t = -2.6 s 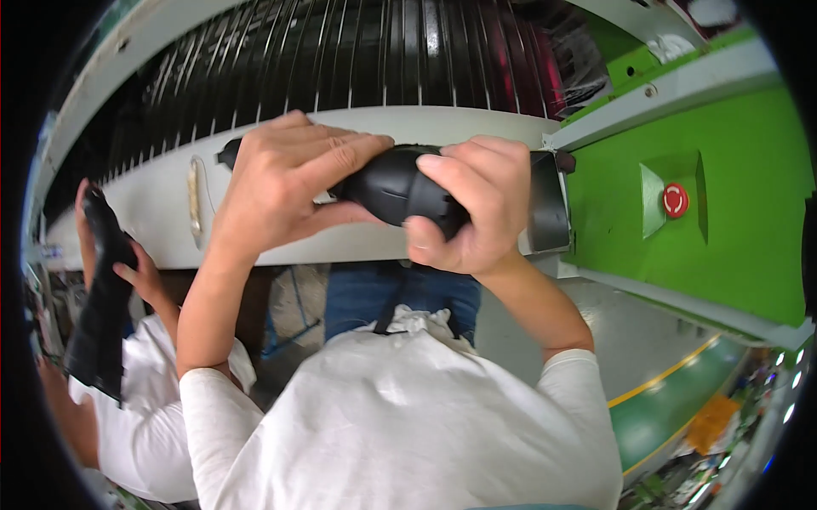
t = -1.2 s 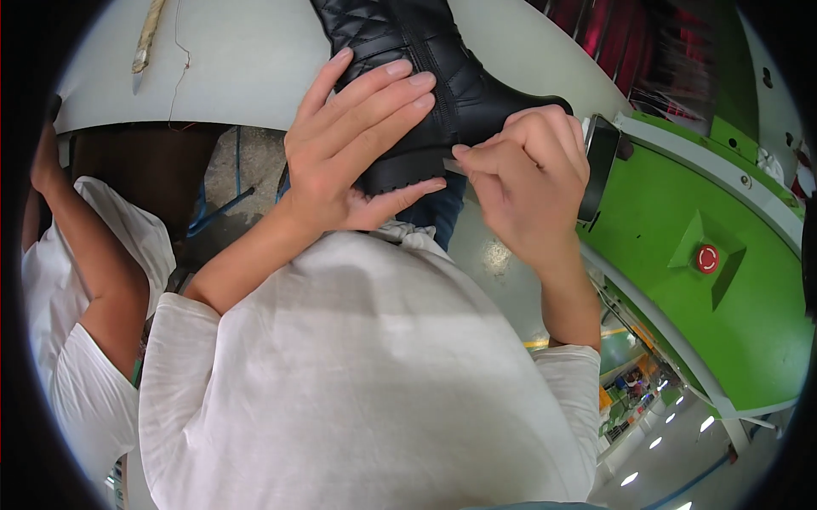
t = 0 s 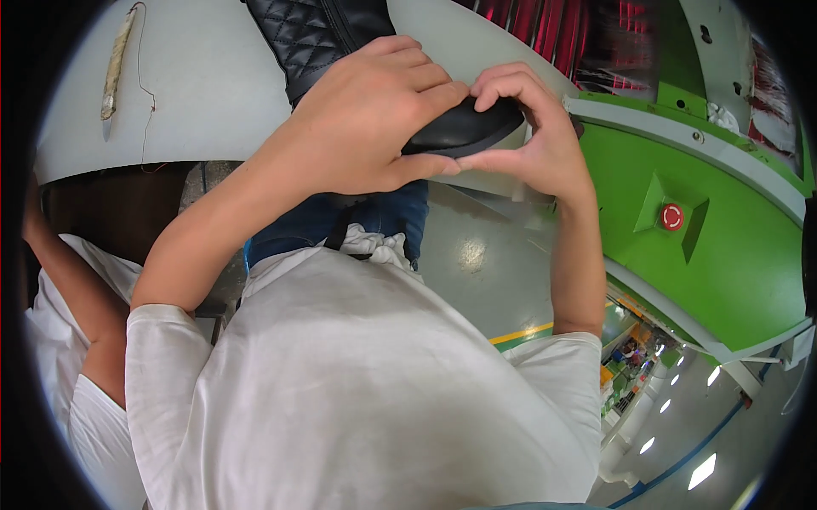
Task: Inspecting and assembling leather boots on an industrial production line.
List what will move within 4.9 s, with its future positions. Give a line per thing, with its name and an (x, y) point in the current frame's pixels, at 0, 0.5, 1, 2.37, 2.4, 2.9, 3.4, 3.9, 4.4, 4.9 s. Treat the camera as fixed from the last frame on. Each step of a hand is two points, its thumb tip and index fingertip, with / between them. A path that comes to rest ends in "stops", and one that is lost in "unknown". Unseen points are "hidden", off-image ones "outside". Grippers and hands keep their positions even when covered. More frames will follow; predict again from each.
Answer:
black quilted leather boot with sole: (357, 64) (362, 58) (327, 66) (324, 76) (326, 76) (324, 71) (321, 54) (360, 80) (558, 78) outside
left hand: (443, 166)/(459, 95) (436, 160)/(466, 92) (307, 185)/(211, 115) (302, 177)/(290, 120) (304, 174)/(297, 115) (309, 165)/(304, 114) (309, 154)/(300, 114) (297, 222)/(260, 162) (415, 261)/(380, 5) (534, 117)/outside
right hand: (467, 158)/(486, 111) (463, 170)/(482, 106) (408, 210)/(438, 84) (353, 173)/(351, 143) (355, 175)/(352, 145) (344, 168)/(354, 148) (337, 178)/(358, 68) (358, 123)/(370, 77) (429, 158)/(477, 99) (635, 44)/(518, 14)

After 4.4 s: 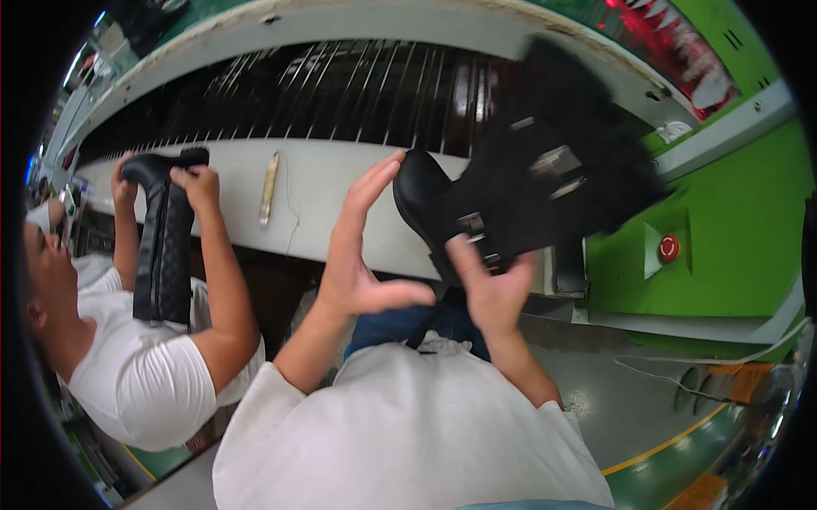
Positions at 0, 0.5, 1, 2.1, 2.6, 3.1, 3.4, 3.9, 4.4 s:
black quilted leather boot with sole: (523, 185) (424, 155) (424, 173) (315, 207) hidden outside stops
left hand: (437, 297)/(395, 176) (460, 202)/(431, 120) (433, 179)/(432, 136) (338, 218)/(325, 203) unknown
right hand: (447, 249)/(474, 215) (499, 143)/(454, 161) (483, 132)/(462, 160) (444, 218)/(444, 223) (427, 231)/(433, 234) (425, 234)/(432, 237) (427, 235)/(434, 238) (433, 240)/(438, 245) (660, 12)/(658, 28)

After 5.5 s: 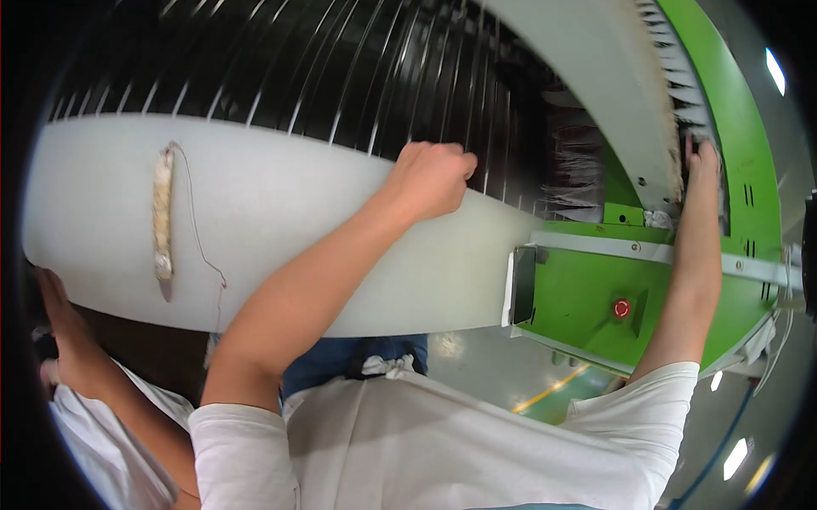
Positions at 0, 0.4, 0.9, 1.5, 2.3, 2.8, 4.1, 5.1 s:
black leather boot upper with buckles: (526, 117) (526, 117) (526, 117) (498, 174) (619, 282) (659, 366) (604, 352) (608, 369)
black rubber sole: hidden (714, 117) (399, 219) (377, 231) (427, 226) stops
left hand: (455, 176)/(460, 177) (427, 163)/(434, 163) (430, 155)/(426, 145) (410, 157)/(398, 150) (513, 291)/(549, 245) (560, 338)/(584, 303) (517, 390)/(542, 408) (530, 443)/(546, 414)
right hand: (702, 127)/(705, 124) (706, 141)/(707, 132) (457, 146)/(487, 121) (488, 135)/(493, 122) (652, 251)/(605, 265) (594, 321)/(568, 321) (554, 324)/(560, 313) (565, 354)/(550, 329)

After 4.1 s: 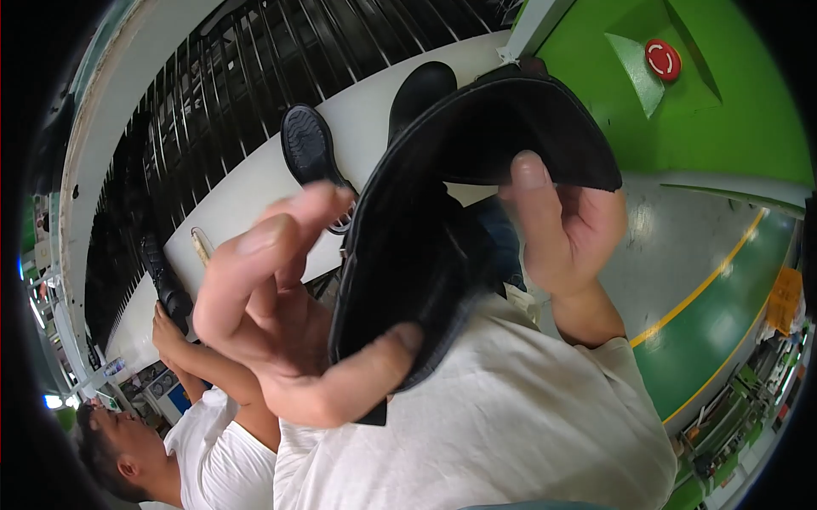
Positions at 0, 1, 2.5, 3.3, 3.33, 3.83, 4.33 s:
black leather boot upper with buckles: (440, 210) (439, 231) (388, 270) (460, 243) (461, 243) (428, 264) (363, 301)
black rubber sole: (314, 163) (314, 163) (314, 163) (314, 163) (314, 173) (267, 173) (207, 189)
left hand: (421, 301)/(398, 342) (442, 399)/(425, 354) (310, 86)/(285, 51) (279, 98)/(273, 90) (282, 106)/(272, 99) (255, 98)/(271, 74) (183, 169)/(271, 89)
right hand: (512, 159)/(520, 134) (500, 220)/(443, 181) (425, 127)/(358, 153) (451, 155)/(408, 167) (453, 156)/(410, 169) (427, 166)/(381, 168) (412, 188)/(373, 175)

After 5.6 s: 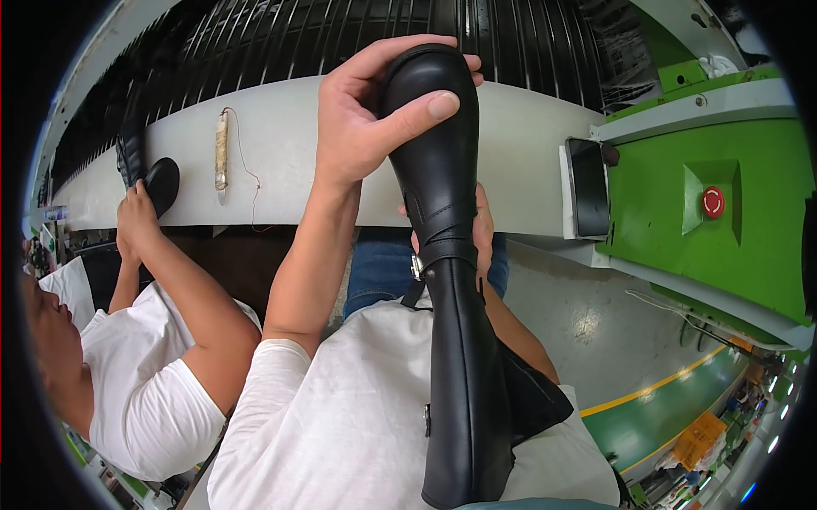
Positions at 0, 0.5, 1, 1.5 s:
right hand: (477, 210)/(451, 168) (462, 218)/(443, 170) (474, 207)/(444, 171) (478, 209)/(445, 171)

